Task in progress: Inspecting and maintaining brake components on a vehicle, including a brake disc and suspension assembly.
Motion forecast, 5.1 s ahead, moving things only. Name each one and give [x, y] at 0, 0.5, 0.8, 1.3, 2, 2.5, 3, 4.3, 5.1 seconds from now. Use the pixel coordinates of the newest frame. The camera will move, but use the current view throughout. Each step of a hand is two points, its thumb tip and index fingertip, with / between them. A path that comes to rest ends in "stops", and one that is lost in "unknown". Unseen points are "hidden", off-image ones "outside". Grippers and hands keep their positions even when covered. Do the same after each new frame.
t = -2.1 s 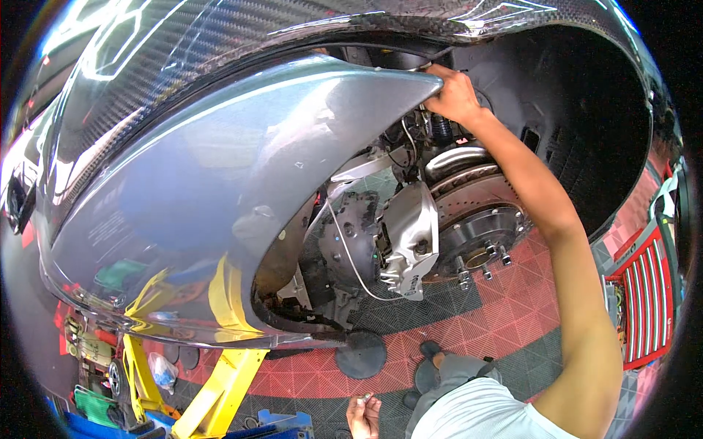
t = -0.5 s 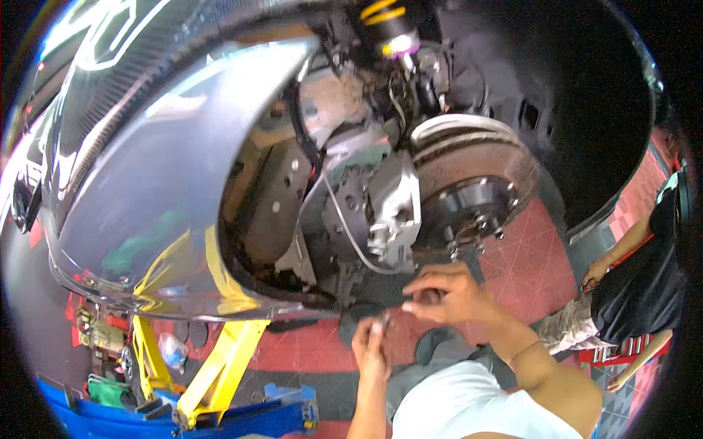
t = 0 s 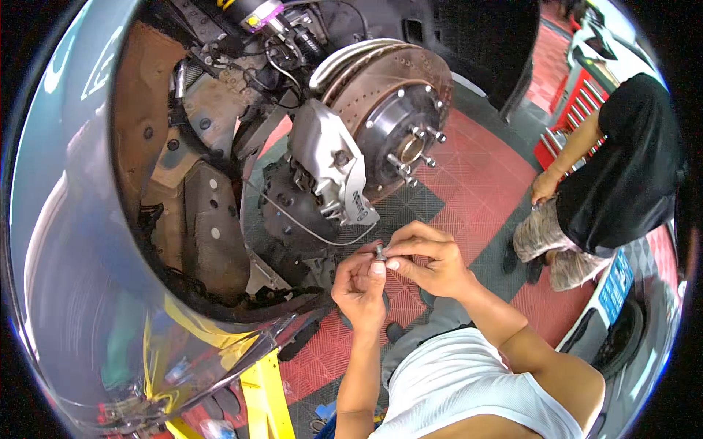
silver banjo bolt: [379, 254] [403, 311] [415, 318] [416, 314] [407, 312] [416, 291] [472, 234] [474, 309] [546, 250]
braided steel brake hose with banjo fitting: [313, 234] [313, 234] [313, 234] [313, 234] [313, 234] [313, 234] [313, 234] [340, 251] [411, 271]
left hand: [378, 265]/[371, 259] [396, 315]/[394, 305] [410, 320]/[408, 299] [409, 318]/[408, 305] [368, 317]/[377, 307] [384, 319]/[388, 313] [412, 266]/[414, 262] [350, 259]/[346, 258] [493, 266]/[492, 264]
right hand: [392, 264]/[388, 250] [413, 317]/[412, 310] [426, 321]/[422, 314] [425, 313]/[418, 307] [415, 308]/[405, 311] [425, 288]/[417, 288] [481, 232]/[470, 226] [477, 310]/[475, 309] [549, 255]/[547, 248]

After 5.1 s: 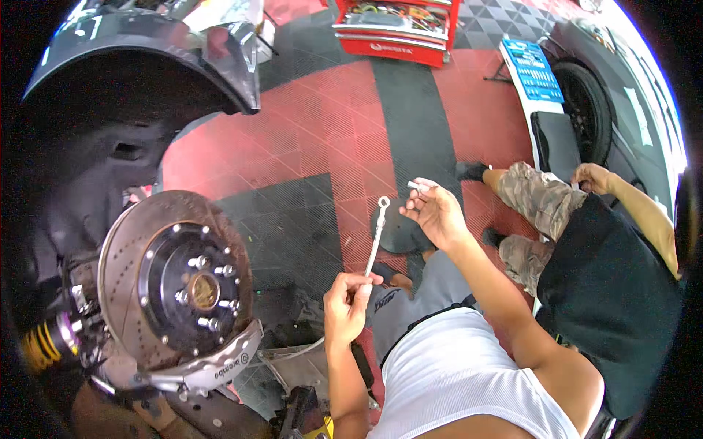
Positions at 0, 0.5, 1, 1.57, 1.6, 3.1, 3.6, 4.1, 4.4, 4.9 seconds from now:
silver banjo bolt: [417, 187] [321, 222] [354, 286] [355, 332] [357, 331] [395, 334] [409, 310] [415, 303] [420, 311] [427, 314]
braided steel brake hose with banjo fitting: [320, 342] [305, 411] outside outside outside outside outside outside outside outside
left hand: [370, 284]/[368, 283] [364, 314]/[360, 314] [351, 353]/[346, 351] [349, 338]/[351, 344] [351, 337]/[353, 343] [379, 331]/[376, 333] [386, 324]/[387, 333] [391, 325]/[395, 334] [399, 331]/[398, 334] [398, 334]/[405, 339]
right hand: [426, 189]/[417, 182] [335, 225]/[319, 211] [373, 291]/[353, 272] [368, 336]/[358, 323] [372, 334]/[362, 322] [406, 335]/[405, 332] [416, 311]/[419, 307] [421, 304]/[425, 299] [426, 315]/[429, 301] [436, 315]/[438, 303]

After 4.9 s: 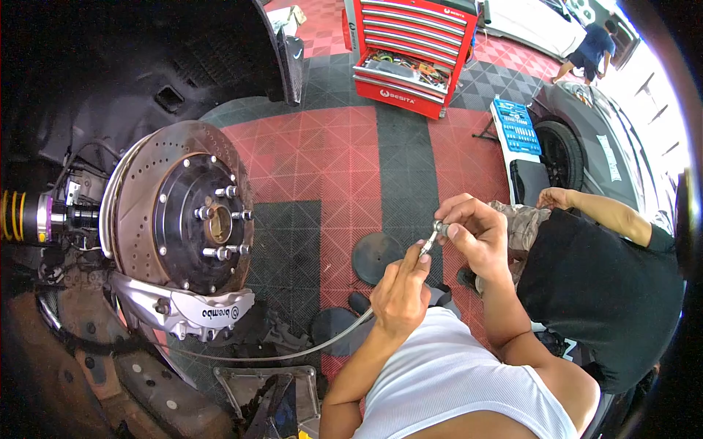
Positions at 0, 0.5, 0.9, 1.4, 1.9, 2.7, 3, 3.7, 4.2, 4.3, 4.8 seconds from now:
silver banjo bolt: [443, 228] [439, 227] [431, 227] [441, 222] [442, 224] [419, 199] [422, 194] [397, 206] [389, 207] [384, 209] [396, 219]
braided steel brake hose with banjo fitting: [306, 352] [306, 350] [307, 348] [303, 343] [262, 368] [164, 332] [169, 353] [172, 327] [168, 324] [200, 344] [158, 336]
left hand: [414, 264]/[424, 256] [412, 268]/[419, 253] [415, 253]/[410, 257] [406, 248]/[402, 251] [380, 260]/[383, 245] [45, 299]/[45, 294] [49, 302]/[53, 296] [57, 254]/[59, 260] [62, 259]/[60, 256] [62, 258]/[54, 252] [47, 292]/[49, 291]
right hand: [451, 224]/[450, 221] [448, 226]/[444, 221] [440, 225]/[436, 221] [450, 220]/[446, 217] [453, 217]/[444, 220] [426, 192]/[420, 194] [426, 187]/[421, 189] [405, 198]/[401, 199] [395, 198]/[391, 200] [392, 202]/[390, 202] [403, 214]/[399, 214]

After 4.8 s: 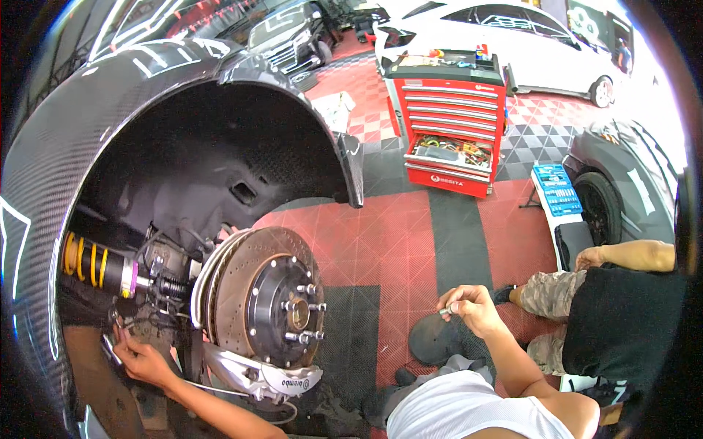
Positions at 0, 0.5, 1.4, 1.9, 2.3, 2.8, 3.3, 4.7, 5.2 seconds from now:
silver banjo bolt: [447, 312] [451, 309] [394, 358] [400, 362] [399, 361] [397, 360] [397, 355] [422, 354] [425, 361]
braided steel brake hose with banjo fitting: [231, 393] [255, 419] [308, 425] [314, 418] [315, 423] [315, 425] [324, 420] [336, 403] [340, 421]
left hand: [122, 335]/[123, 334] [168, 378]/[171, 383] [376, 371]/[368, 372] [376, 360]/[380, 351] [371, 355]/[381, 349] [370, 357]/[385, 354] [387, 358]/[390, 344] [411, 352]/[419, 345] [413, 358]/[422, 356]
right hand: [452, 307]/[450, 307] [455, 304]/[452, 305] [403, 353]/[397, 349] [408, 358]/[404, 353] [407, 359]/[403, 354] [404, 357]/[401, 353] [404, 357]/[404, 348] [425, 360]/[430, 349] [430, 362]/[436, 355]

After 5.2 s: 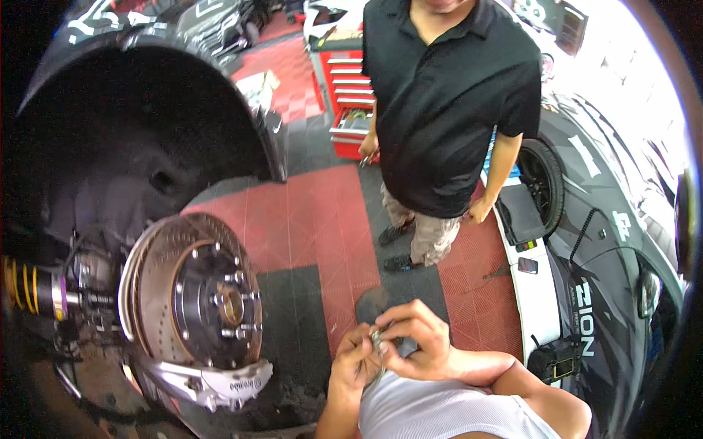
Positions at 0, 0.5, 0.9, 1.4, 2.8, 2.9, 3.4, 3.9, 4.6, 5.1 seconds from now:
silver banjo bolt: [378, 341] [378, 341] [382, 338] [397, 340] [408, 326] [411, 324] [407, 333] [414, 349] [426, 345] [426, 347]
braided steel brake hose with banjo fitting: [302, 420] [298, 422] [294, 423] [299, 414] [289, 408] stops
left hand: [363, 339]/[373, 335] [373, 343]/[376, 341] [380, 341]/[376, 340] [394, 337]/[391, 335] [407, 333]/[410, 325] [404, 330]/[409, 321] [390, 327]/[407, 325] [404, 339]/[421, 332] [419, 342]/[431, 330] [415, 341]/[429, 332]
right hand: [383, 342]/[388, 333] [385, 345]/[384, 337] [389, 340]/[390, 331] [403, 346]/[408, 335] [414, 332]/[422, 322] [412, 333]/[419, 320] [408, 345]/[407, 313] [417, 365]/[410, 331] [436, 355]/[433, 345] [427, 358]/[439, 348]

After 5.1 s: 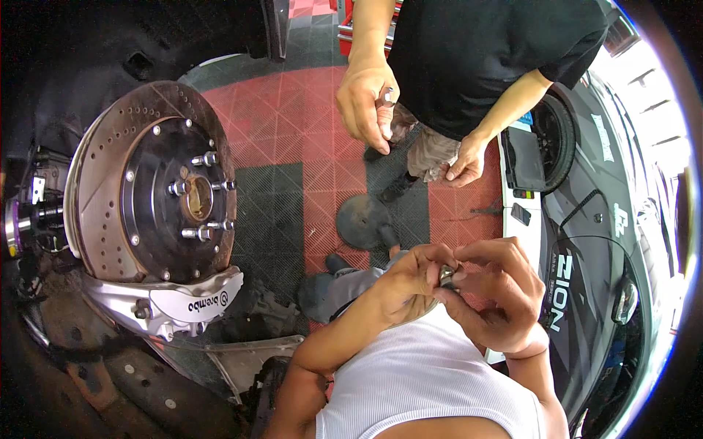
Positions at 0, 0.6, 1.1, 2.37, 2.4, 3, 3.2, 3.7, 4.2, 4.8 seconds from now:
silver banjo bolt: [449, 278] [438, 304] [444, 309] [436, 304] [436, 301] [470, 273] [467, 253] [467, 264] stops
braided steel brake hose with banjo fitting: [258, 344] [263, 337] [275, 338] [267, 339] [265, 338] [301, 342] [297, 356] [285, 355] [271, 351] [275, 349]
left hand: [432, 265]/[449, 257] [420, 305]/[442, 289] [433, 303]/[453, 291] [425, 312]/[437, 293] [427, 308]/[438, 289] [470, 287]/[470, 263] [463, 250]/[470, 237] [449, 240]/[466, 245] [446, 252]/[459, 252] [450, 246]/[464, 250]
right hand: [446, 291]/[469, 282] [431, 324]/[465, 297] [430, 334]/[476, 305] [437, 321]/[445, 287] [437, 317]/[446, 281] [471, 290]/[483, 254] [456, 270]/[485, 248] [456, 268]/[479, 253] [458, 269]/[479, 253] [459, 273]/[487, 254]

